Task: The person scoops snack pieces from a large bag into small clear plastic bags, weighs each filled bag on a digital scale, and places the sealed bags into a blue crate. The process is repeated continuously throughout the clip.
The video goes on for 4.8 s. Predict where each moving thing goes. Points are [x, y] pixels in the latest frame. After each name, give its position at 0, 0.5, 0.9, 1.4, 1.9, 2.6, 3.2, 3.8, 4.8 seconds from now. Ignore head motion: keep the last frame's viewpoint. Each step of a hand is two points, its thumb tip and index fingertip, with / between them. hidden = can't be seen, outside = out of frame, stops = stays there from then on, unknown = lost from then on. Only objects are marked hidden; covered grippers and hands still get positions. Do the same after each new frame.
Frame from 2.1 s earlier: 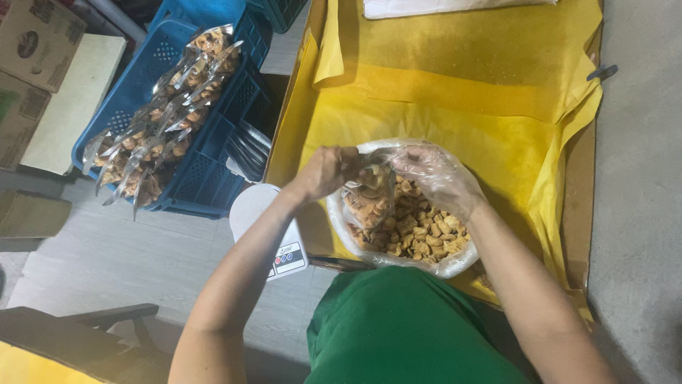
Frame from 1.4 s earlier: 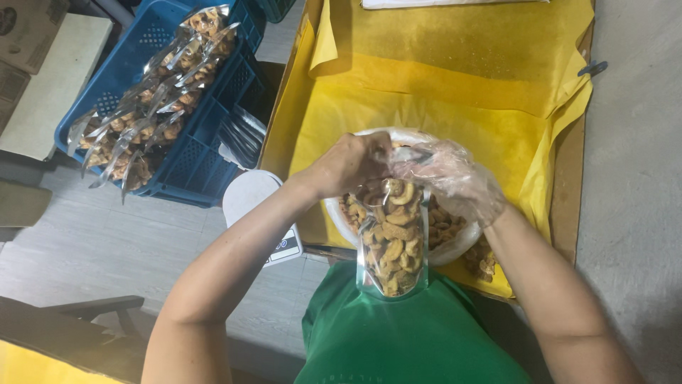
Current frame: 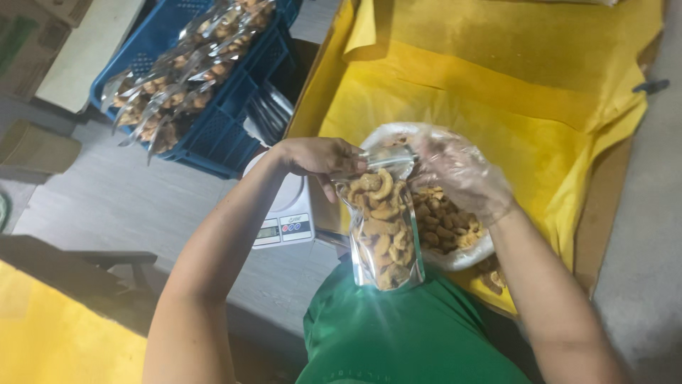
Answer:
clear foil snack pouch: [382, 222] [150, 34] [112, 15] [127, 102] [88, 87] stops
clear foil snack pouch: hidden hidden hidden hidden hidden hidden hidden [276, 100] [309, 107]
left hand: [363, 166]/[369, 165] [112, 46]/[116, 12] [95, 25]/outside [159, 87]/[152, 70] [248, 108]/[234, 77] [244, 106]/[247, 91] [230, 107]/[234, 117] [265, 120]/[266, 128] [360, 123]/[353, 128]
right hand: [431, 147]/[400, 137] [370, 106]/[349, 117] [357, 125]/[356, 134] [251, 85]/[264, 88] [208, 102]/[202, 71] [224, 137]/[208, 117] [271, 103]/[269, 87] [276, 112]/[271, 100] [352, 113]/[351, 120]

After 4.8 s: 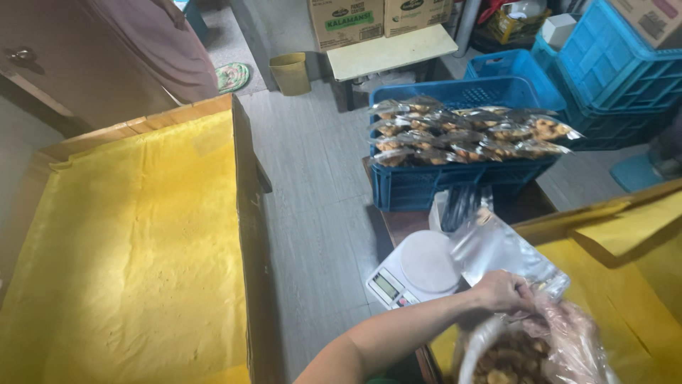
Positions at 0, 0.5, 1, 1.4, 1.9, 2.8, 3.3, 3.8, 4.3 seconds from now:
clear foil snack pouch: [506, 256] [579, 349] outside outside outside outside outside outside outside
left hand: [537, 312]/[525, 306] outside outside outside [553, 362]/[559, 352] outside/[577, 358] outside/[568, 371] outside outside
right hand: [544, 304]/[533, 303] outside outside outside outside outside outside outside outside

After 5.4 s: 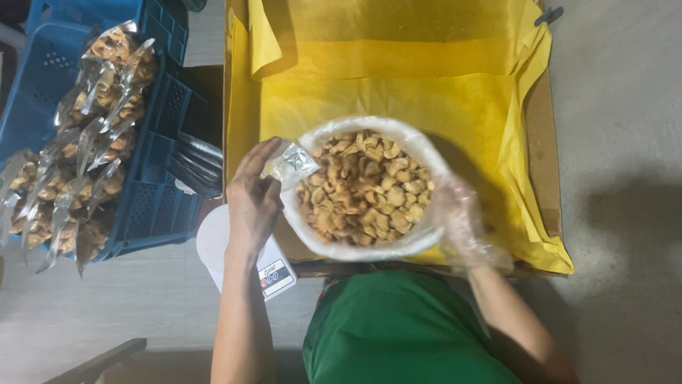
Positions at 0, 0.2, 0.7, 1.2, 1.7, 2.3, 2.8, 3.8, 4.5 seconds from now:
clear foil snack pouch: [292, 165] [294, 170] [290, 185] [302, 195] [331, 195] [388, 187] [390, 187] [372, 194] [270, 218]
handful of snack pieces: hidden hidden hidden hidden [402, 173] [426, 158] [410, 168] hidden hidden
left hand: [271, 188]/[277, 140] [274, 191]/[281, 145] [268, 209]/[278, 160] [279, 216]/[292, 165] [320, 203]/[324, 165] [409, 207]/[380, 161] [402, 205]/[382, 156] [366, 201]/[366, 170] [249, 247]/[251, 205]
right hand: [445, 182]/[434, 180] [458, 182]/[460, 178] [351, 198]/[371, 155] [373, 215]/[358, 191] [382, 176]/[385, 158] [442, 148]/[441, 123] [431, 133]/[435, 129] [386, 188]/[362, 160] [316, 213]/[316, 164]

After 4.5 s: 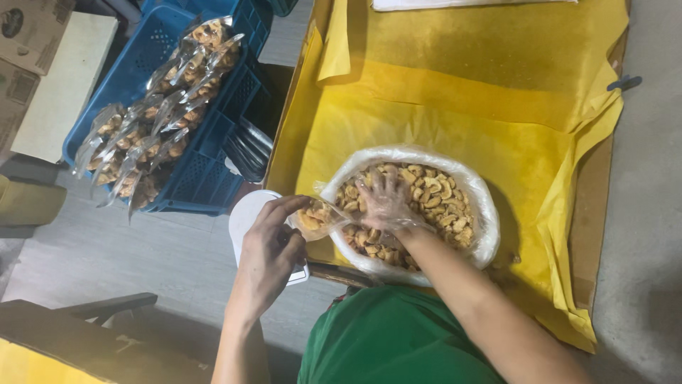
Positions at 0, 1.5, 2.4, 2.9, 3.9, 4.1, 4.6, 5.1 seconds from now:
clear foil snack pouch: [319, 218] [427, 201] [430, 203] [415, 202] [365, 211] [377, 207] [426, 206] [429, 201]
handful of snack pieces: hidden hidden hidden hidden hidden [429, 212] [454, 187] [476, 205]
left hand: [295, 241]/[305, 202] [428, 219]/[425, 175] [420, 218]/[427, 185] [404, 213]/[419, 183] [345, 223]/[361, 188] [358, 226]/[375, 185] [424, 216]/[430, 181] [416, 212]/[427, 176]
right hand: [351, 224]/[361, 178] [481, 177]/[490, 145] [506, 182]/[491, 176] [490, 209]/[468, 169] [392, 227]/[399, 207] [420, 211]/[415, 216] [449, 203]/[444, 164] [467, 187]/[467, 162]

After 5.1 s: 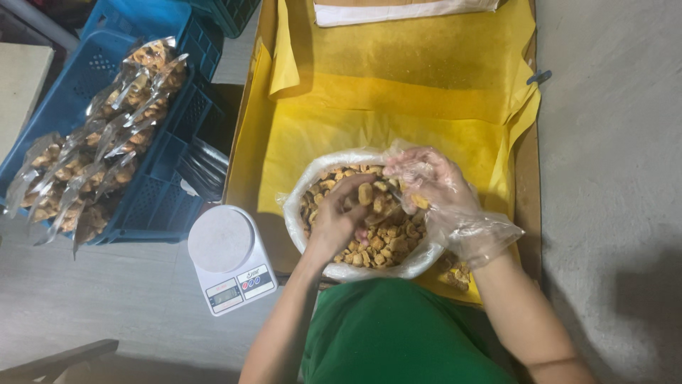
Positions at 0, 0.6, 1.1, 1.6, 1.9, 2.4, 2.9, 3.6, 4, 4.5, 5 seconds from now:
clear foil snack pouch: [375, 198] [343, 200] [198, 229] [160, 245] [162, 246] [174, 241] [168, 253] [188, 227] [211, 166] [326, 147] [319, 166]
left hand: [364, 210]/[371, 176] [326, 212]/[334, 180] [163, 250]/[164, 210] [125, 254]/[120, 226] [127, 248]/[121, 221] [155, 238]/[144, 218] [190, 238]/[171, 202] [177, 245]/[161, 244] [162, 137]/[156, 145] [303, 148]/[305, 114] [290, 153]/[284, 154]
right hand: [403, 181]/[402, 158] [386, 219]/[384, 196] [375, 220]/[373, 205] [369, 225]/[367, 210] [369, 221]/[367, 208] [372, 221]/[368, 209] [376, 217]/[372, 203] [377, 217]/[375, 205] [328, 240]/[316, 219] [373, 184]/[357, 170] [366, 192]/[354, 172]

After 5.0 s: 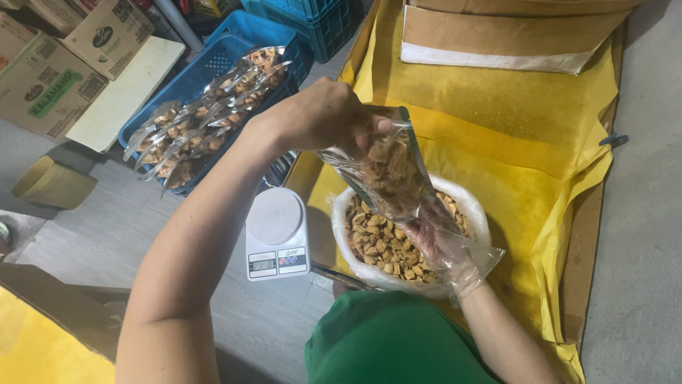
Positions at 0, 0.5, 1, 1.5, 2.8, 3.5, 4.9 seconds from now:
clear foil snack pouch: [389, 169] [371, 179] [379, 168] [405, 267] [413, 280] [418, 281] [442, 277]
left hand: [374, 146]/[366, 148] [344, 158]/[352, 153] [376, 141]/[371, 134] [400, 217]/[393, 216] [421, 198]/[415, 214] [433, 232]/[436, 225] [438, 228]/[435, 217]
right hand: [422, 206]/[415, 187] [419, 213]/[410, 196] [415, 216]/[401, 202] [425, 221]/[407, 200] [450, 222]/[444, 204] [460, 231]/[450, 196] [456, 224]/[447, 208]

